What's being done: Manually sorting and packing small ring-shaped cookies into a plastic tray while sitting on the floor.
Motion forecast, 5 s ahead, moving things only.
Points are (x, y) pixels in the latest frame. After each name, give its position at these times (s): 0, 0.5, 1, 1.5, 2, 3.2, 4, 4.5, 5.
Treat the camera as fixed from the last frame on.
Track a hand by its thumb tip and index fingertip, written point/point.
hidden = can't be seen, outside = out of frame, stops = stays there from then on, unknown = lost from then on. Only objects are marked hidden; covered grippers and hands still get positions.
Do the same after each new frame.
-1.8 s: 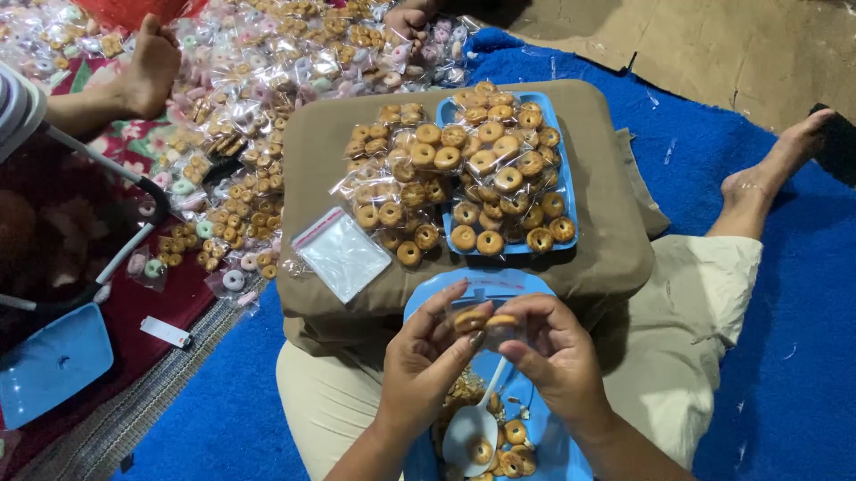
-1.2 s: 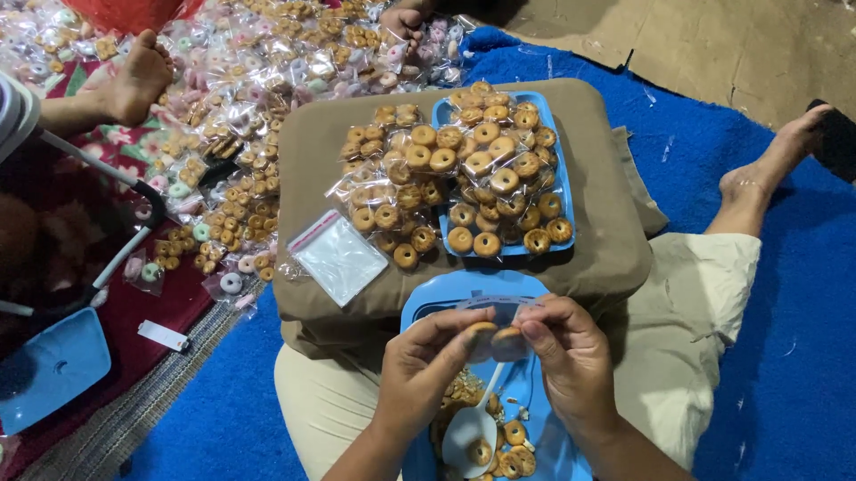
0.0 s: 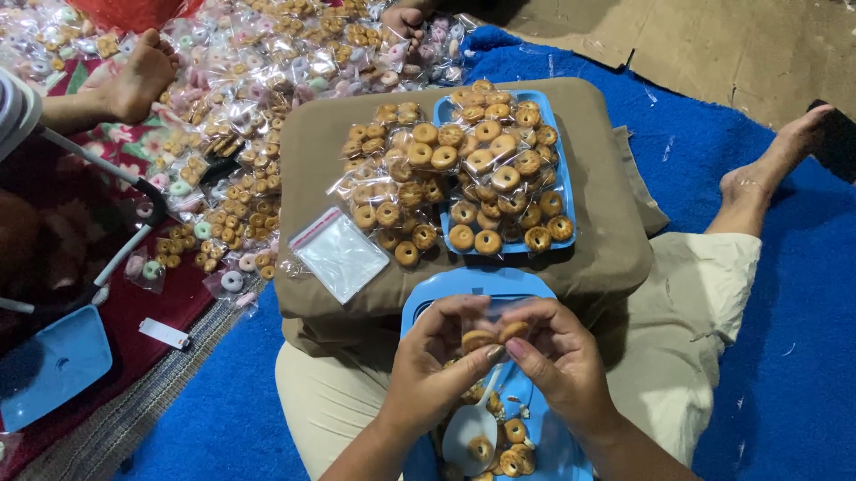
clear bag of ring cookies: (495, 334) (496, 329) (496, 333) (491, 344) (505, 354) (489, 336) (489, 334) (499, 342) (501, 352)
thin adhesive backing strip: hidden hidden hidden (481, 314) (585, 294) hidden hidden hidden hidden
left hand: (496, 349)/(486, 303) (473, 333)/(482, 310) (465, 326)/(473, 294) (478, 339)/(483, 303) (473, 336)/(488, 306) (448, 321)/(452, 281) (497, 347)/(469, 283) (475, 338)/(483, 312) (466, 339)/(482, 318)
right hand: (512, 345)/(507, 324) (533, 331)/(521, 314) (550, 308)/(551, 289) (490, 314)/(486, 299) (625, 281)/(624, 275) (605, 309)/(599, 298) (524, 343)/(516, 329) (534, 326)/(524, 319) (539, 337)/(517, 293)

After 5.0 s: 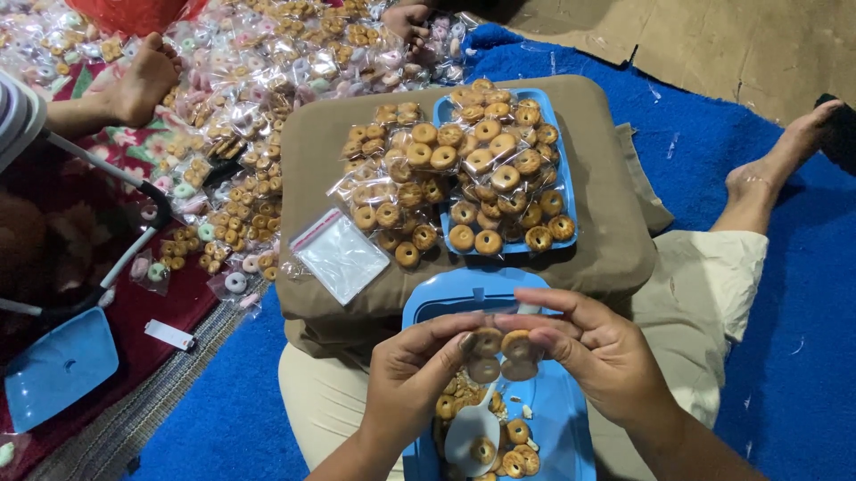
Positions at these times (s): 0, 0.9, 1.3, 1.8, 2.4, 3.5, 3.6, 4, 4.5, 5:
clear bag of ring cookies: (502, 353) (511, 369) (509, 366) (510, 358) (511, 355) (495, 149) stops
clear bag of ring cookies: hidden hidden hidden hidden hidden hidden hidden (468, 321) (483, 320) (496, 312)
left hand: (466, 339)/(482, 318) (471, 375)/(491, 351) (465, 367)/(482, 358) (487, 365)/(483, 306) (487, 363)/(480, 312) (310, 222)/(307, 220) (309, 222)/(306, 215) (456, 322)/(451, 299) (478, 331)/(470, 330) (288, 231)/(289, 218)
right hand: (539, 337)/(517, 293) (564, 359)/(527, 351) (557, 359)/(528, 358) (555, 352)/(525, 346) (547, 334)/(533, 326) (528, 119)/(523, 103) (540, 141)/(529, 127) (480, 316)/(468, 291) (511, 303)/(504, 296) (542, 300)/(532, 287)

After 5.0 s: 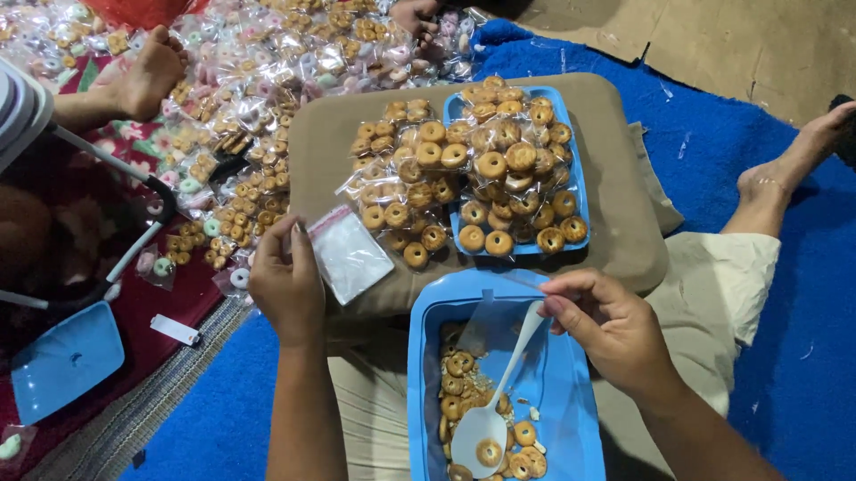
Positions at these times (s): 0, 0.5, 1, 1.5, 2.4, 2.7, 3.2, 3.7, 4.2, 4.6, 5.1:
clear bag of ring cookies: (506, 315) (504, 321) (501, 316) (481, 327) (433, 329) (437, 332) (443, 332) (445, 332) (448, 331) (447, 331) (392, 321)
white plastic spoon: (491, 409) (491, 409) (491, 409) (491, 409) (523, 335) (526, 345) (522, 343) (507, 399) (543, 449) (510, 442) (520, 356)
empty clear plastic bag: (308, 238) (318, 228) (321, 223) (321, 236) stops
left hand: (295, 230)/(296, 218) (342, 231)/(347, 228) (351, 229)/(345, 208) (456, 341)/(458, 323) (409, 335)/(405, 321) (417, 335)/(412, 321) (423, 334)/(421, 320) (422, 334)/(421, 318) (427, 334)/(424, 317) (427, 333)/(425, 318) (387, 319)/(377, 304)
right hand: (553, 305)/(543, 291) (555, 310)/(543, 298) (551, 300)/(540, 287) (537, 322)/(513, 297) (561, 344)/(574, 355) (573, 344)/(581, 365) (559, 343)/(570, 362) (557, 375)/(560, 383) (563, 440)/(588, 436) (552, 428)/(555, 425) (588, 363)/(567, 338)

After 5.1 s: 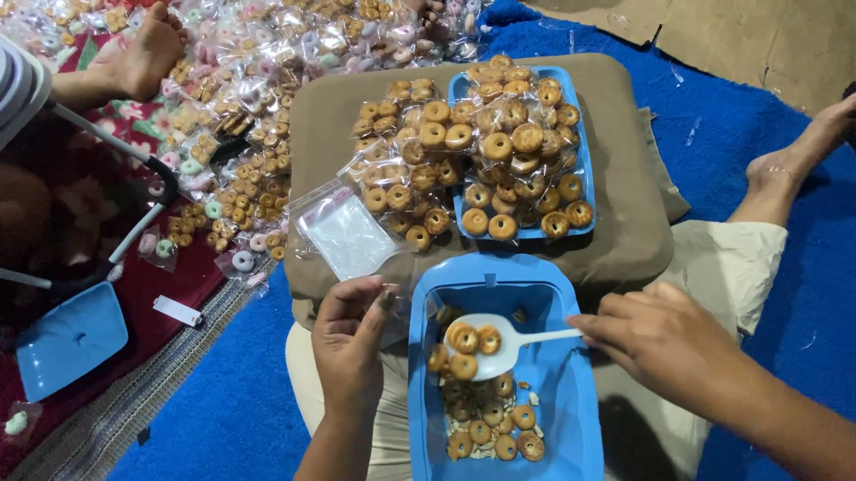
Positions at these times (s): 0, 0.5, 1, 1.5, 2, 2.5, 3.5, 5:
clear bag of ring cookies: (393, 302) (406, 311) (451, 341) (460, 365) (456, 342) (370, 324) (405, 316) (399, 325)
white plastic spoon: (522, 339) (540, 321) (576, 300) (552, 308) (535, 261) (534, 352) (513, 344) (535, 337)
small ring cookie: (439, 358) (425, 269) (425, 269) (425, 269) (425, 269) (425, 269) hidden hidden
left hand: (388, 300)/(379, 285) (404, 323)/(400, 304) (436, 348)/(436, 328) (462, 359)/(466, 329) (456, 334)/(468, 312) (351, 334)/(353, 303) (393, 322)/(397, 292) (385, 323)/(386, 303)
right hand: (590, 347)/(569, 322) (614, 330)/(593, 305) (665, 324)/(643, 285) (681, 292)/(621, 271) (659, 285)/(615, 229) (596, 339)/(600, 350) (456, 272)/(458, 263) (605, 329)/(587, 310)

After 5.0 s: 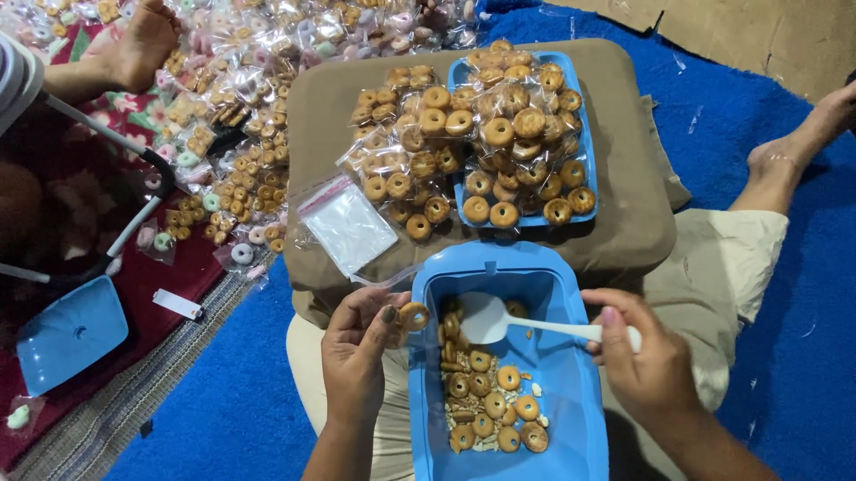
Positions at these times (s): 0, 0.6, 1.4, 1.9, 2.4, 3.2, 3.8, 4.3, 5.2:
clear bag of ring cookies: (401, 314) (406, 318) (465, 355) (479, 363) (467, 306) (507, 302) (509, 295) (504, 298) (503, 301)
white plastic spoon: (538, 325) (553, 317) (645, 294) (640, 309) (633, 325) (532, 410) stops
left hand: (387, 312)/(388, 292) (391, 316)/(396, 290) (456, 340)/(475, 324) (478, 345)/(497, 319) (454, 312)/(462, 285) (495, 314)/(501, 281) (509, 327)/(502, 289) (508, 318)/(509, 291) (480, 300)/(491, 276)
right hand: (608, 316)/(590, 297) (665, 291)/(636, 283) (847, 242)/(805, 218) unknown

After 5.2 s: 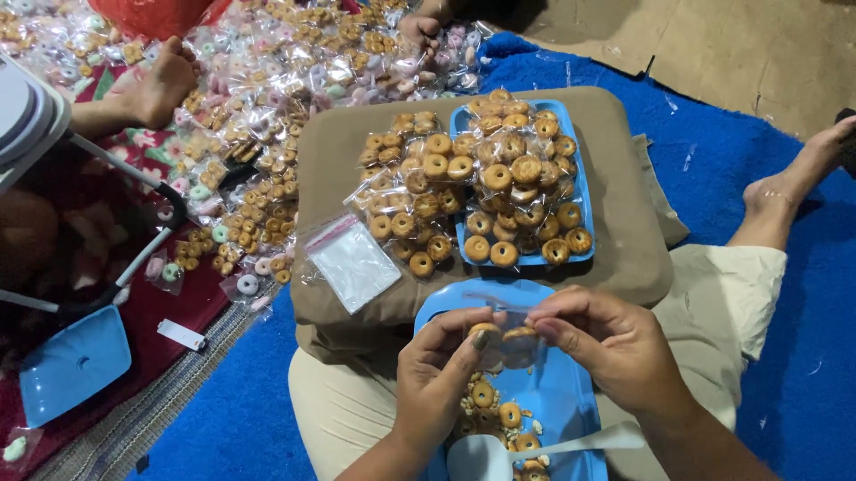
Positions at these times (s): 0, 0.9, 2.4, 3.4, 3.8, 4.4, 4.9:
clear bag of ring cookies: (503, 339) (488, 344) (492, 339) (489, 331) (488, 329) (493, 333) (496, 338)
left hand: (480, 338)/(491, 314) (463, 334)/(473, 299) (447, 337)/(440, 290) (480, 346)/(441, 281) (483, 340)/(442, 277) (451, 326)/(463, 294) (459, 331)/(464, 293)
right hand: (545, 331)/(535, 317) (482, 314)/(477, 293) (659, 346)/(662, 306) (504, 341)/(509, 319) (501, 344)/(503, 326) (527, 329)/(531, 318) (536, 323)/(537, 310)

